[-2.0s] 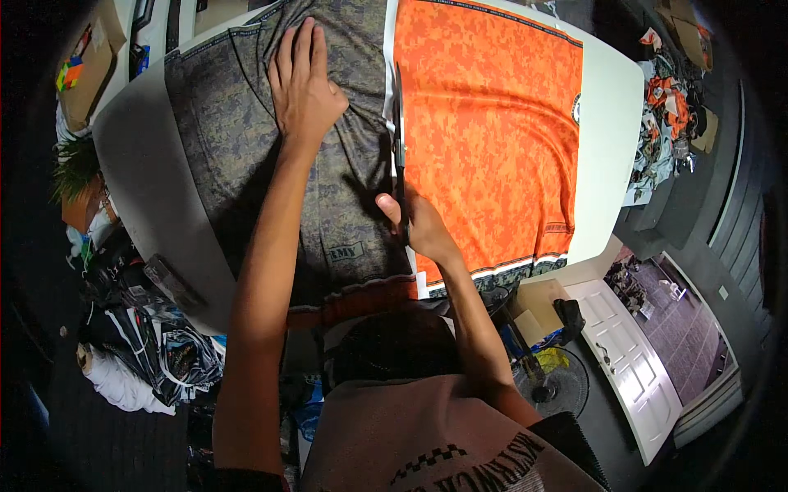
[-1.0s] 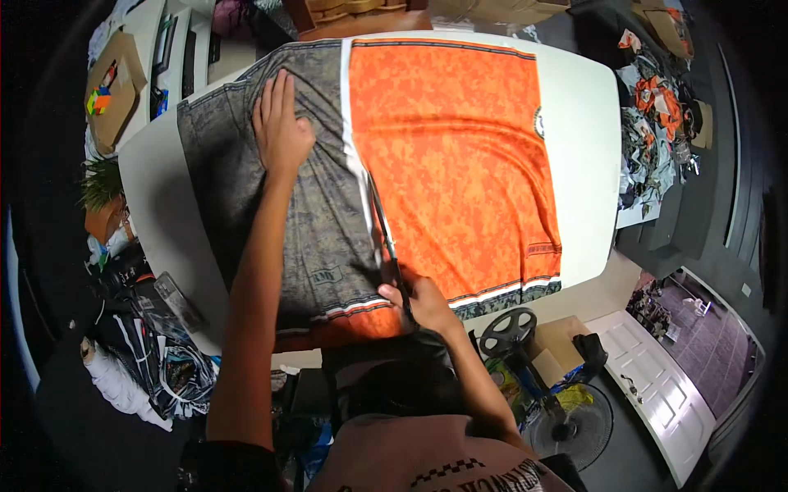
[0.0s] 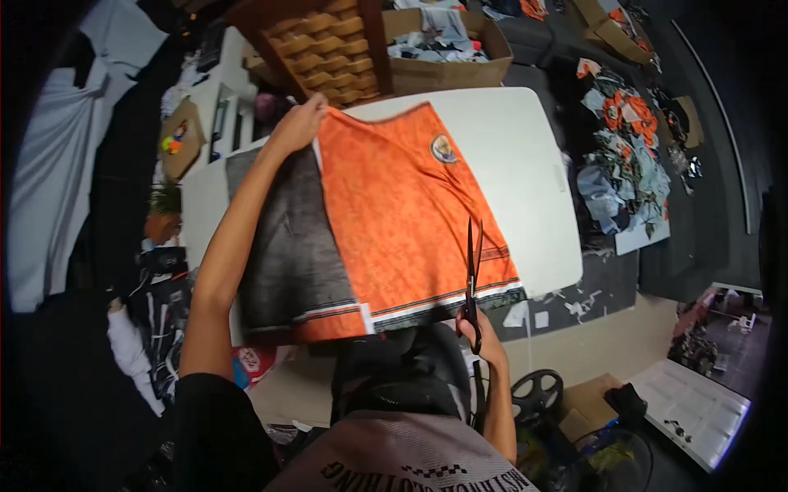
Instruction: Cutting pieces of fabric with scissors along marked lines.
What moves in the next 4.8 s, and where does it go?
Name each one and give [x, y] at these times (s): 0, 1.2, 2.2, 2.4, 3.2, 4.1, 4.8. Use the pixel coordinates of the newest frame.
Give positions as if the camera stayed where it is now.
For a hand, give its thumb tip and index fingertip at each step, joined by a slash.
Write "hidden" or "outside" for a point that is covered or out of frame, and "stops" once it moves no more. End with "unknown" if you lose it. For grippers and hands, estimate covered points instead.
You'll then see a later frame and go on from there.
black scissors: [472, 285] [342, 318] [327, 383] [328, 384] [321, 370] [307, 372] [301, 362]
orange and dark camouflage fabric: [357, 228] [265, 378] [232, 447] [238, 445] [210, 450] [203, 427] [193, 416]
left hand: [322, 111]/[320, 110] [180, 230]/[179, 214] [101, 373]/[93, 352] [101, 369]/[96, 344] [89, 387]/[75, 364] [83, 358]/[76, 334] [78, 345]/[74, 318]
right hand: [458, 320]/[458, 323] [325, 373]/[342, 333] [329, 449]/[335, 397] [336, 450]/[339, 397] [344, 434]/[349, 396] [330, 440]/[344, 398] [323, 432]/[342, 395]

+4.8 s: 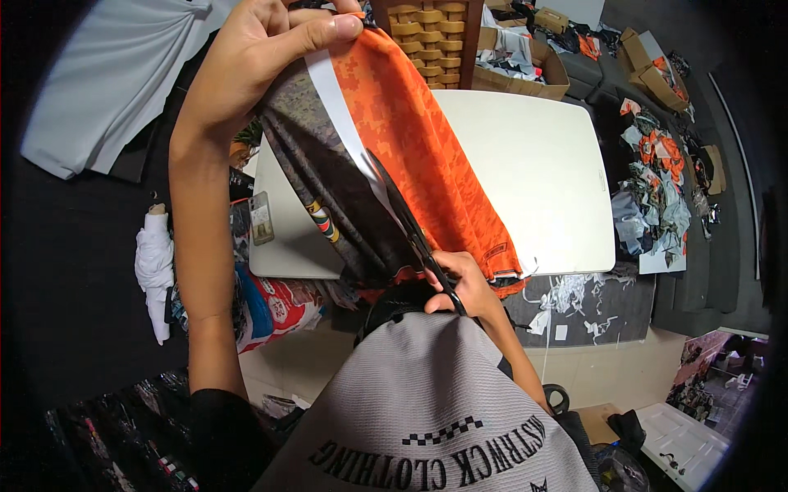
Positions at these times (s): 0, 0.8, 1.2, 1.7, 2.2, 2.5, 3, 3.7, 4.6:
black scissors: [416, 237] [415, 231] [413, 231] [414, 223] [412, 223] [411, 222] [411, 221] [413, 215] [407, 206]
orange and dark camouflage fabric: [376, 176] [378, 175] [380, 177] [383, 179] [383, 192] [384, 198] [386, 204] [389, 201] [380, 187]
left hand: [350, 24]/[355, 14] [356, 19]/[357, 9] [358, 18]/[359, 8] [374, 18]/[374, 6] [374, 23]/[375, 13] [385, 31]/[384, 17] [377, 35]/[379, 18] [369, 39]/[371, 22] [358, 43]/[362, 26]
right hand: [420, 317]/[441, 286] [419, 315]/[437, 282] [418, 313]/[439, 284] [420, 318]/[438, 281] [414, 320]/[436, 284] [412, 321]/[434, 285] [411, 322]/[430, 284] [410, 315]/[433, 281] [401, 302]/[426, 271]

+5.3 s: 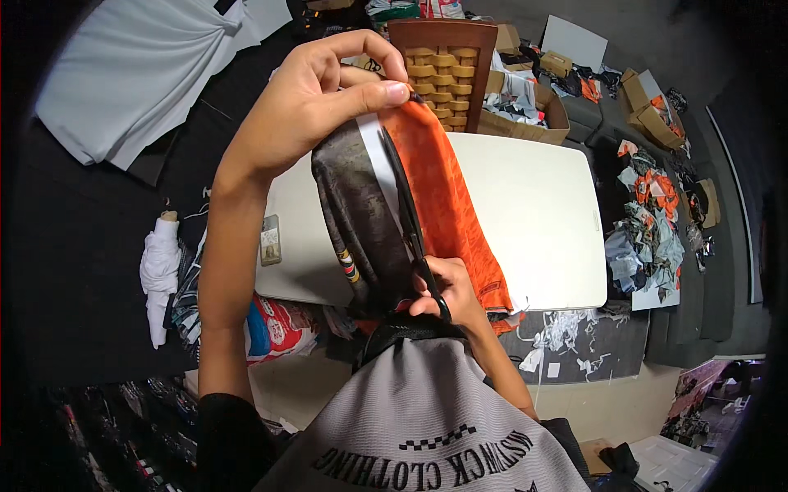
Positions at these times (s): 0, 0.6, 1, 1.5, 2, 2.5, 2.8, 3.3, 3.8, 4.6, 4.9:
black scissors: [414, 234] [413, 237] [412, 240] [399, 239] [386, 239] [391, 232] [391, 231] [330, 233] [291, 224] [336, 246] [351, 245]
orange and dark camouflage fabric: [400, 215] [408, 217] [404, 221] [399, 221] [396, 222] [398, 222] [401, 225] [385, 248] [370, 251] [387, 270] [398, 272]
left hand: [401, 97]/[400, 87] [398, 95]/[418, 78] [393, 106]/[428, 73] [387, 106]/[422, 65] [387, 112]/[421, 73] [391, 108]/[424, 69] [388, 120]/[422, 59] [391, 150]/[442, 72] [339, 131]/[350, 76] [371, 227]/[377, 206] [390, 244]/[393, 233]

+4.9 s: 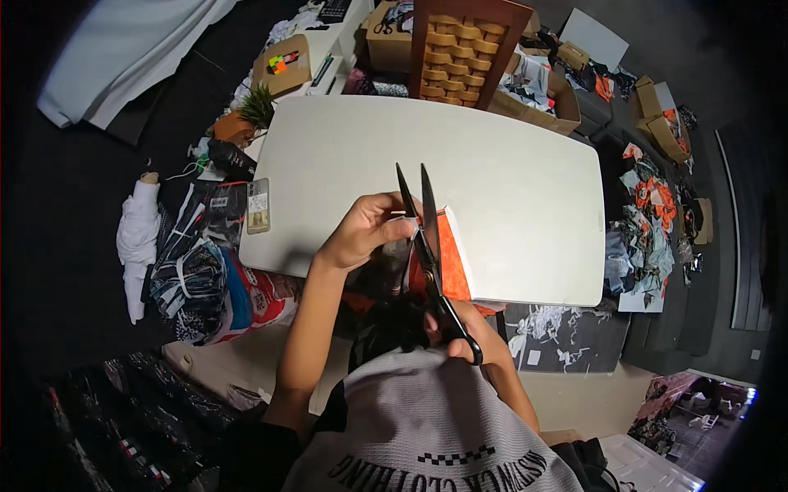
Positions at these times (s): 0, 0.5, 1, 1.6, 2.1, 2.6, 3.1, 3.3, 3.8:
black scissors: [432, 271] [422, 271] [423, 272] [428, 282] [484, 261] [605, 207] [552, 209] [543, 231] [523, 228]
orange and dark camouflage fabric: [420, 264] [417, 265] [414, 269] [413, 273] [427, 270] [459, 263] [466, 265] [448, 270] [426, 284]
left hand: [413, 232]/[417, 219] [417, 233]/[415, 225] [408, 235]/[409, 228] [411, 232]/[413, 224] [416, 231]/[418, 232] [448, 232]/[452, 231] [449, 228]/[453, 229] [424, 246]/[428, 245] [423, 278]/[426, 278]
right hand: [441, 355]/[435, 331] [429, 355]/[441, 334] [421, 360]/[439, 334] [425, 352]/[445, 333] [450, 322]/[469, 317] [516, 310]/[515, 308] [502, 250]/[516, 258] [515, 257]/[524, 262] [450, 282]/[450, 259]

